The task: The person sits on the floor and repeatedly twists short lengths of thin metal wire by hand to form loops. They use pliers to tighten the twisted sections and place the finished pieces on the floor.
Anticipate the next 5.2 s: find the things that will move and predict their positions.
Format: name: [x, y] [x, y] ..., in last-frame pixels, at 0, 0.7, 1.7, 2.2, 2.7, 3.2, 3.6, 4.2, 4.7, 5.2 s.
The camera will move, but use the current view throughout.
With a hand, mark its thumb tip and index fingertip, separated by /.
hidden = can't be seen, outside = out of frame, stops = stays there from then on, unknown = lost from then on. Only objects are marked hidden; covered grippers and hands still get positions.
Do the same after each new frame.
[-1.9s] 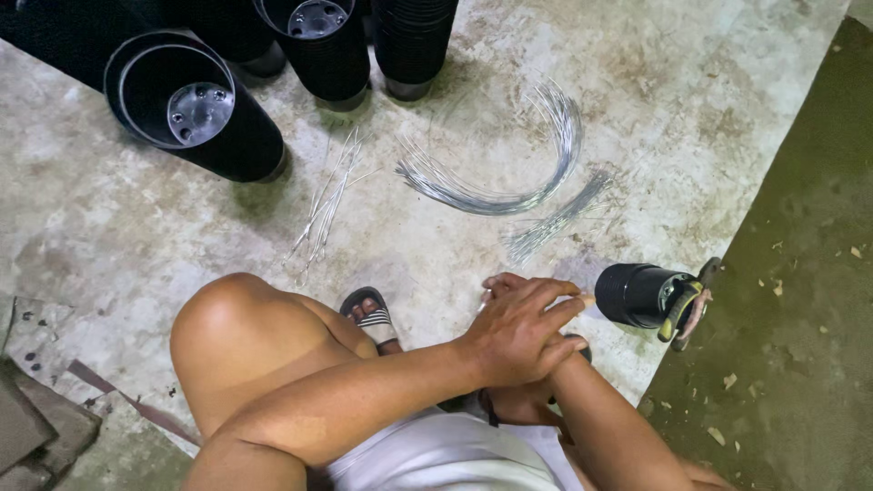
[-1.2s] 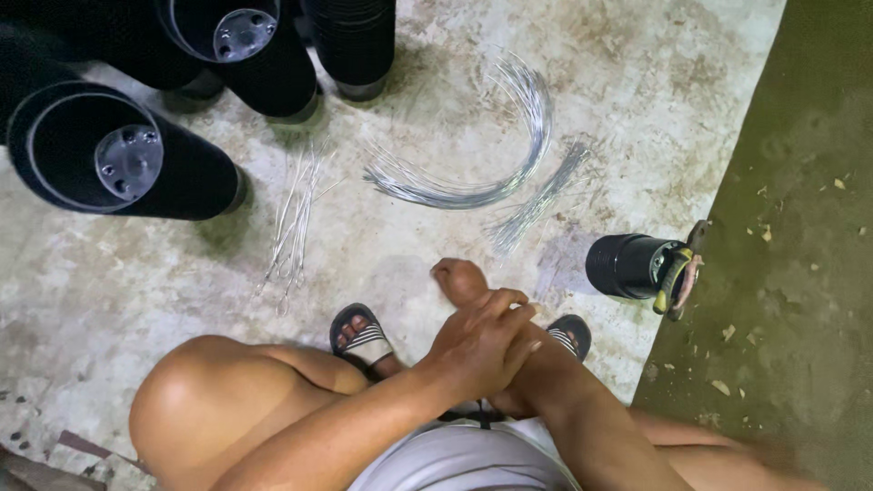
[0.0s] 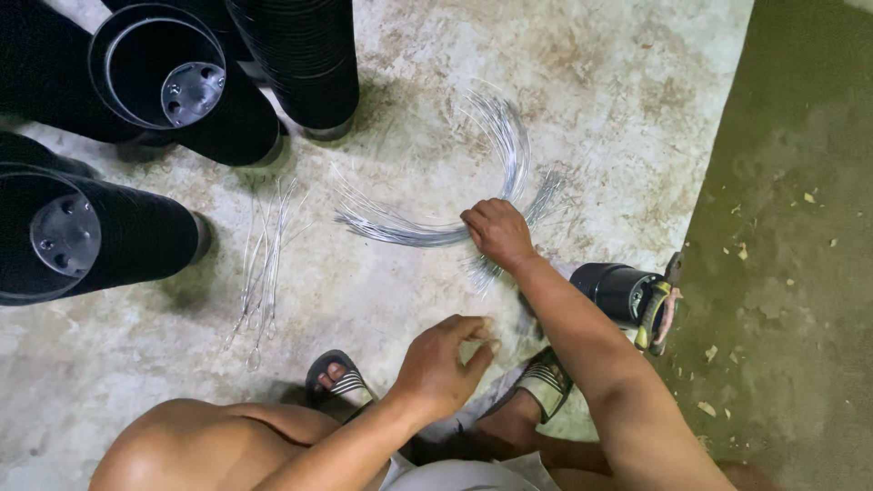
long thin silver wire: [457, 222] [436, 328] [407, 293] [424, 445] [507, 337] [515, 343] [511, 342] [453, 369] [465, 383] [481, 397]
left hand: [487, 348]/[484, 322] [378, 266]/[384, 250] [402, 284]/[410, 256] [448, 300]/[456, 283] [497, 347]/[504, 338] [505, 353]/[510, 343] [503, 346]/[508, 338] [454, 305]/[470, 298] [383, 330]/[407, 320] [370, 358]/[371, 372]
right hand: [469, 224]/[466, 219] [492, 376]/[473, 349] [513, 366]/[507, 345] [458, 402]/[443, 396] [524, 348]/[533, 331] [522, 346]/[531, 334] [521, 345]/[530, 326] [461, 381]/[460, 372] [535, 402]/[546, 398] [560, 413]/[576, 410]

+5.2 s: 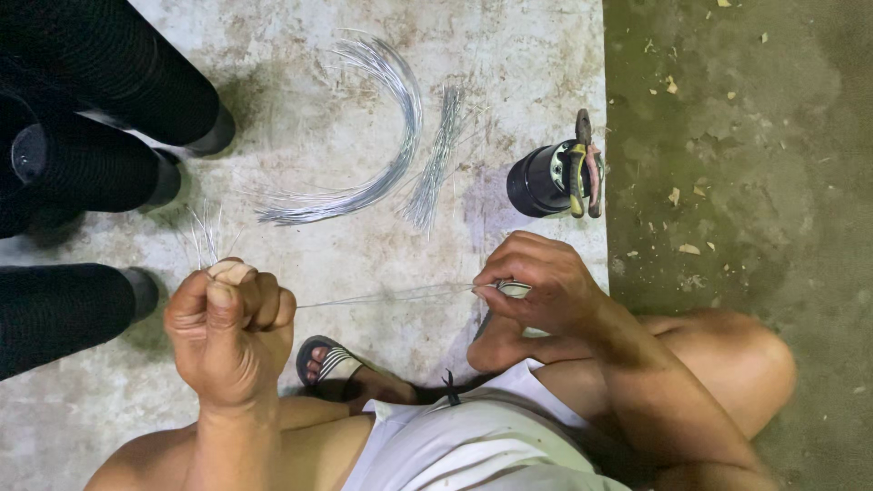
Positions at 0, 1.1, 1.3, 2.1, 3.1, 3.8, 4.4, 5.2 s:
long thin silver wire: [368, 297] [404, 268] [358, 264] [398, 264] [404, 240] [397, 258] [402, 249] [399, 260]
left hand: [221, 293]/[237, 306] [428, 283]/[416, 267] [430, 285]/[416, 265] [430, 275]/[433, 273] [434, 294]/[428, 303] [433, 290]/[431, 311] [439, 311]/[428, 329] [446, 321]/[430, 324]
right hand: [476, 290]/[483, 280] [455, 270]/[458, 271] [447, 272]/[453, 272] [453, 278]/[445, 278] [446, 294]/[444, 293] [453, 304]/[447, 287] [453, 310]/[450, 306] [463, 310]/[461, 318]

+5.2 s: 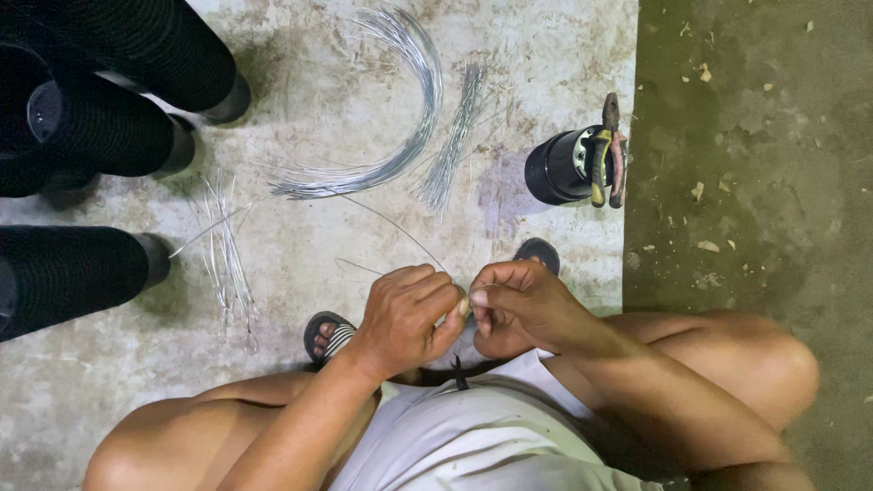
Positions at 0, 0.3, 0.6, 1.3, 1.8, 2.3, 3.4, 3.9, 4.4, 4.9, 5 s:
long thin silver wire: [416, 243] [431, 251] [447, 248] [442, 257] [485, 279] [588, 243] [400, 228] [384, 205] [387, 232] [378, 271] [378, 271]
short straight silver wire: [471, 180] [471, 180] [471, 180] [471, 180] [471, 180] [471, 180] [470, 177] [472, 193] [458, 237] [423, 262] [422, 270]
left hand: [463, 307]/[446, 309] [459, 299]/[447, 306] [460, 301]/[462, 321] [444, 284]/[454, 264] [470, 290]/[466, 290] [443, 287]/[435, 285] [411, 217]/[428, 213] [396, 211]/[404, 198] [401, 213]/[409, 209] [418, 232]/[423, 227] [419, 232]/[425, 229]
right hand: [478, 297]/[476, 305] [476, 294]/[472, 296] [476, 304]/[477, 295] [476, 277]/[486, 285] [534, 268]/[550, 273] [756, 196]/[759, 220] [466, 194]/[476, 198] [468, 214]/[473, 219] [465, 241]/[460, 231] [436, 237]/[427, 232] [436, 234]/[430, 230]

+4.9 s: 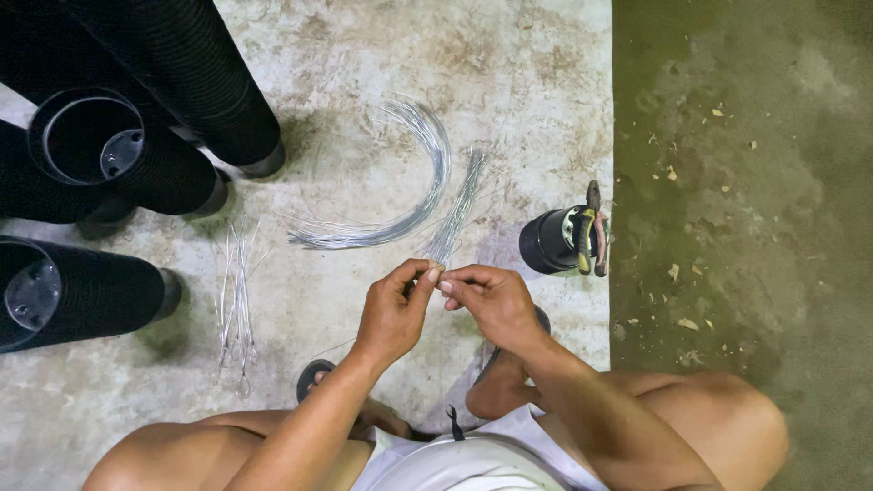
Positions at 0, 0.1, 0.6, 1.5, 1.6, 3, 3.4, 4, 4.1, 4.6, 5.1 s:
long thin silver wire: [396, 308] [394, 310] [403, 309] [389, 302] [395, 298] [432, 271] [397, 312] [384, 313] [389, 312] [398, 311] [400, 316]
short straight silver wire: [442, 297] [441, 303] [427, 305] [383, 304] [387, 302] [424, 275] [392, 313] [385, 309] [390, 307] [400, 307] [402, 312]
left hand: [435, 275]/[438, 273] [435, 276]/[439, 276] [446, 284]/[449, 286] [441, 293]/[444, 289] [445, 294]/[447, 292] [422, 280]/[411, 280] [455, 296]/[454, 279] [447, 297]/[452, 283] [447, 295]/[448, 284] [454, 296]/[456, 291] [452, 302]/[453, 295]
right hand: [448, 284]/[440, 279] [448, 282]/[442, 279] [460, 271]/[459, 272] [475, 273]/[471, 277] [479, 276]/[475, 281] [519, 252]/[518, 257] [484, 276]/[482, 283] [474, 291]/[467, 288] [486, 288]/[474, 278] [490, 291]/[481, 288] [489, 290]/[483, 290]

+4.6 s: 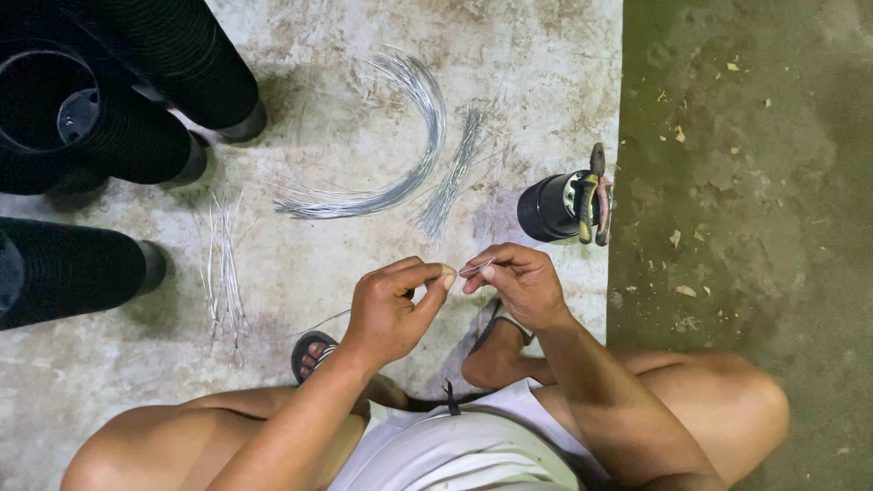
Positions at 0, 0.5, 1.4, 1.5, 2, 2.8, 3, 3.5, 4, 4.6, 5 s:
long thin silver wire: [389, 293] [391, 298] [399, 295] [397, 295] [397, 285] [408, 301] [407, 302] [401, 296] [408, 303] [385, 295] [385, 300]
short straight silver wire: [389, 293] [391, 298] [399, 295] [397, 295] [397, 285] [408, 301] [407, 302] [401, 296] [408, 303] [385, 295] [385, 300]
left hand: [448, 279]/[450, 273] [446, 285]/[447, 277] [449, 281]/[452, 275] [447, 278]/[451, 275] [437, 271]/[441, 272] [452, 309]/[455, 306] [449, 308]/[454, 306] [443, 285]/[441, 277] [446, 309]/[452, 302] [436, 290]/[437, 281] [442, 297]/[443, 289]
right hand: [487, 269]/[478, 266] [486, 269]/[480, 268] [487, 270]/[488, 267] [483, 275]/[483, 269] [462, 271]/[462, 264] [470, 289]/[468, 287] [465, 293]/[463, 297] [458, 300]/[454, 298] [471, 290]/[471, 286] [460, 297]/[456, 299] [467, 302]/[471, 295]

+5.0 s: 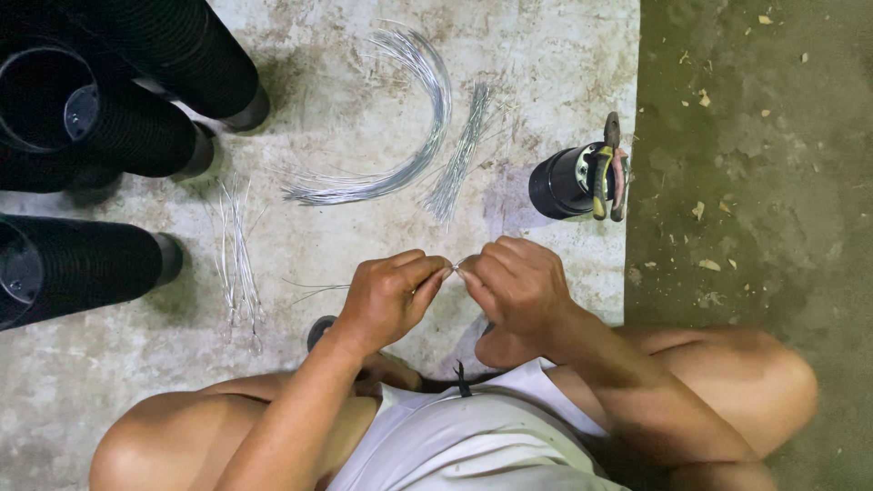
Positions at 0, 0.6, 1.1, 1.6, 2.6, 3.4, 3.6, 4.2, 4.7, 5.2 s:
long thin silver wire: [386, 282] [399, 284] [394, 284] [404, 288] [397, 293] [394, 302] [394, 299] [397, 299] [418, 243] [439, 194]
short straight silver wire: [386, 282] [399, 284] [394, 284] [404, 288] [397, 293] [394, 302] [394, 299] [397, 299] [418, 243] [439, 194]
left hand: [445, 277]/[445, 269] [439, 279]/[441, 273] [435, 277]/[439, 269] [444, 284]/[441, 283] [445, 294]/[443, 291] [453, 313]/[442, 310] [448, 321]/[443, 315] [452, 309]/[455, 301] [430, 285]/[427, 266] [461, 280]/[464, 265]
right hand: [470, 282]/[473, 274] [462, 280]/[461, 283] [466, 284]/[468, 281] [460, 291]/[461, 278] [469, 295]/[464, 274] [469, 314]/[467, 317] [473, 314]/[478, 325] [486, 313]/[481, 305] [474, 277]/[471, 276] [464, 261]/[454, 264]

